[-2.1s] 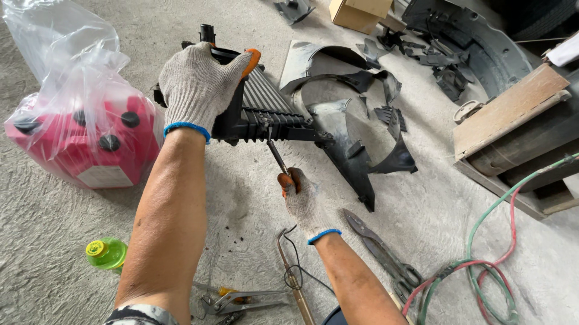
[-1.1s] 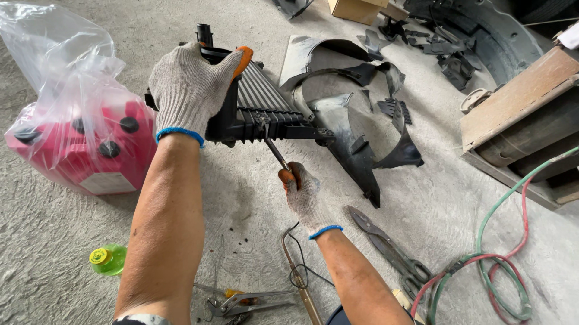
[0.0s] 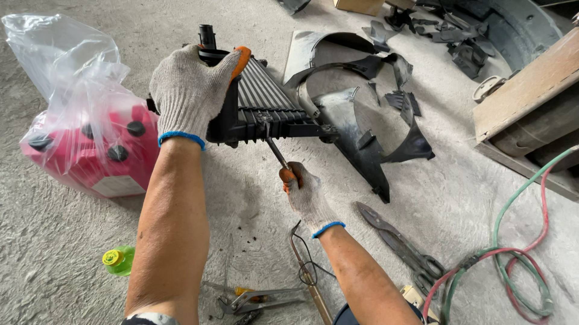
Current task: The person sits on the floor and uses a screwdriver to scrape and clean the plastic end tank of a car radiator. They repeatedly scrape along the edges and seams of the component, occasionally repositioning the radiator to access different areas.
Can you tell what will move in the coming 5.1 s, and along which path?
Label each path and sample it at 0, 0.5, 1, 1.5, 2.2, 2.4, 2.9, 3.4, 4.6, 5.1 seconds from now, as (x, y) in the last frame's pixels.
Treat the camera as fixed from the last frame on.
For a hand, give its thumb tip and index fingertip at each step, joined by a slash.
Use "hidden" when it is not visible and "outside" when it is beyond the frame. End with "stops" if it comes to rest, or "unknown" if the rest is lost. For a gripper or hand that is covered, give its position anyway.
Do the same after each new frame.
right hand: (288, 173)/(284, 167) (294, 173)/(290, 167) (294, 174)/(291, 168) (293, 175)/(290, 172) (294, 177)/(288, 172) (292, 176)/(287, 173) (291, 178)/(284, 174) (292, 180)/(287, 178) (291, 171)/(287, 166) (298, 168)/(295, 172)

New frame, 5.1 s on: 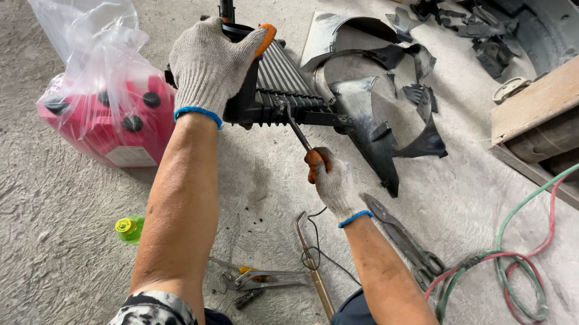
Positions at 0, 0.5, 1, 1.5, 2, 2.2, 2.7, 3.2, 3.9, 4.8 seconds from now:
left hand: (267, 29)/(240, 40) (270, 31)/(240, 40) (269, 31)/(242, 39) (271, 35)/(234, 40) (270, 35)/(245, 43) (272, 35)/(246, 44) stops
right hand: (313, 153)/(308, 157) (315, 152)/(316, 169) (318, 154)/(316, 168) (318, 155)/(321, 173) (318, 155)/(321, 173) (318, 155)/(321, 172) (318, 155)/(321, 171) (320, 155)/(319, 165) (317, 161)/(315, 169) (312, 164)/(311, 157)

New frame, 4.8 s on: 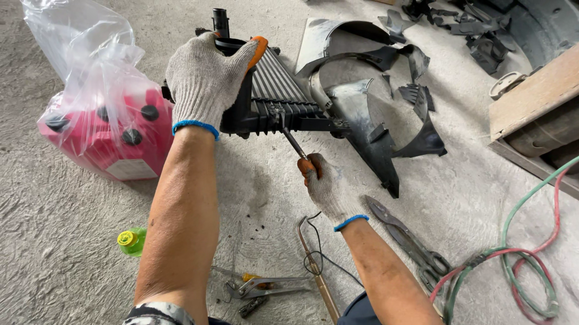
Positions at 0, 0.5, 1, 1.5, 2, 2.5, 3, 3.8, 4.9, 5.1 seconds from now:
black finned car radiator: (269, 88) (268, 88) (267, 90) (264, 103) (270, 139) (274, 139) (276, 142) stops
screwdriver-like corded soldering iron: (301, 154) (299, 155) (302, 164) (339, 156) (391, 182) (328, 215) (311, 211) (309, 205) stops
left hand: (260, 43)/(230, 51) (256, 42)/(229, 53) (254, 45)/(229, 52) (260, 92)/(238, 96) (276, 211)/(251, 191) (273, 200)/(254, 178) stops
right hand: (307, 165)/(306, 158) (305, 166)/(301, 162) (308, 172)/(305, 168) (344, 168)/(342, 174) (399, 191)/(394, 189) (326, 219)/(333, 220) (312, 215)/(317, 214) (309, 209)/(312, 209) (308, 211)/(313, 214) (308, 209)/(312, 210)

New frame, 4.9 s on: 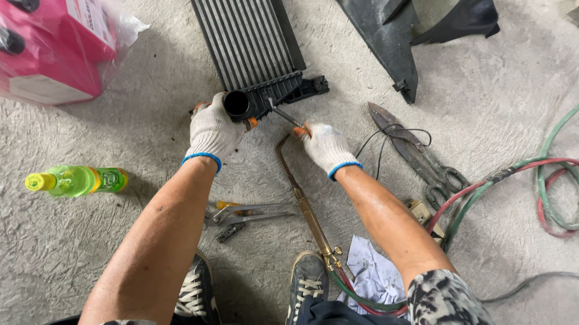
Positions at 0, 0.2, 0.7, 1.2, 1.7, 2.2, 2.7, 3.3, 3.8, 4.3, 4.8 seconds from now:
black finned car radiator: (250, 42) (250, 44) (250, 44) (250, 43) (249, 44) (251, 45) (248, 42) (249, 44) (250, 42) (247, 41) (248, 26)
screwdriver-like corded soldering iron: (299, 125) (298, 123) (297, 123) (296, 123) (293, 118) (292, 119) (298, 121) (298, 131) (298, 135) (296, 131) (317, 121)
right hand: (299, 132)/(307, 134) (300, 128)/(306, 128) (300, 129)/(305, 130) (299, 129)/(307, 128) (298, 125)/(302, 124) (293, 126)/(301, 126) (299, 126)/(308, 130) (297, 135)/(307, 139) (296, 133)/(307, 136) (295, 135)/(304, 136) (314, 134)/(318, 138)

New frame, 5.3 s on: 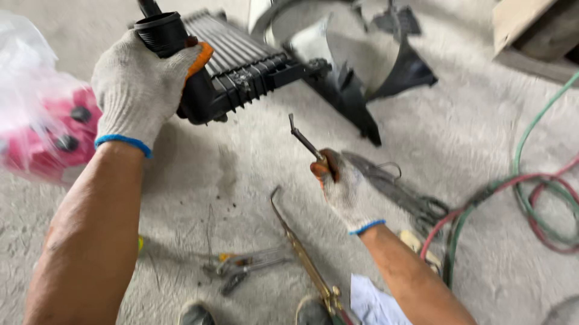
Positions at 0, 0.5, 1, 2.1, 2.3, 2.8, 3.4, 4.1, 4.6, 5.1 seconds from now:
black finned car radiator: (226, 59) (238, 31) (237, 27) (232, 28) (230, 27) (230, 26) (231, 24) (237, 27) stops
screwdriver-like corded soldering iron: (318, 154) (297, 94) (290, 83) (289, 86) (288, 88) (284, 91) (276, 87) (286, 91) stops
left hand: (201, 52)/(170, 46) outside outside outside outside outside outside outside outside outside
right hand: (319, 164)/(319, 163) (298, 101)/(303, 100) (290, 92)/(296, 82) (293, 101)/(296, 84) (288, 102)/(294, 86) (289, 108)/(290, 93) (283, 103)/(281, 108) (288, 101)/(291, 107) (293, 103)/(297, 91) (292, 104)/(292, 94)

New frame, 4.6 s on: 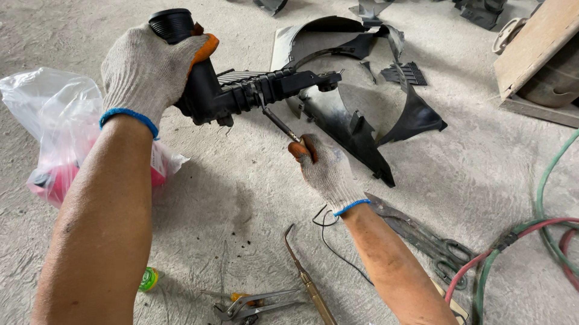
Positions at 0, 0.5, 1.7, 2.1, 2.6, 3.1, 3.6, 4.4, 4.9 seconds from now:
black finned car radiator: (244, 87) (244, 88) (242, 91) (241, 90) (242, 93) (242, 93) (241, 89) (217, 85) (178, 92)
screwdriver-like corded soldering iron: (294, 137) (293, 137) (294, 139) (292, 141) (292, 138) (291, 138) (291, 133) (311, 137) (270, 158)
left hand: (211, 46)/(187, 48) (210, 47)/(193, 44) (210, 49)/(187, 51) (205, 47)/(186, 47) (209, 52)/(186, 53) (207, 52)/(185, 53) (207, 47)/(180, 58) (202, 91)/(148, 81) (152, 118)/(90, 93)
right hand: (296, 150)/(300, 139) (295, 151)/(296, 142) (298, 151)/(298, 138) (299, 151)/(297, 139) (296, 148)/(297, 140) (297, 148)/(294, 140) (297, 145)/(294, 148) (311, 144)/(319, 130) (267, 160)/(277, 163)

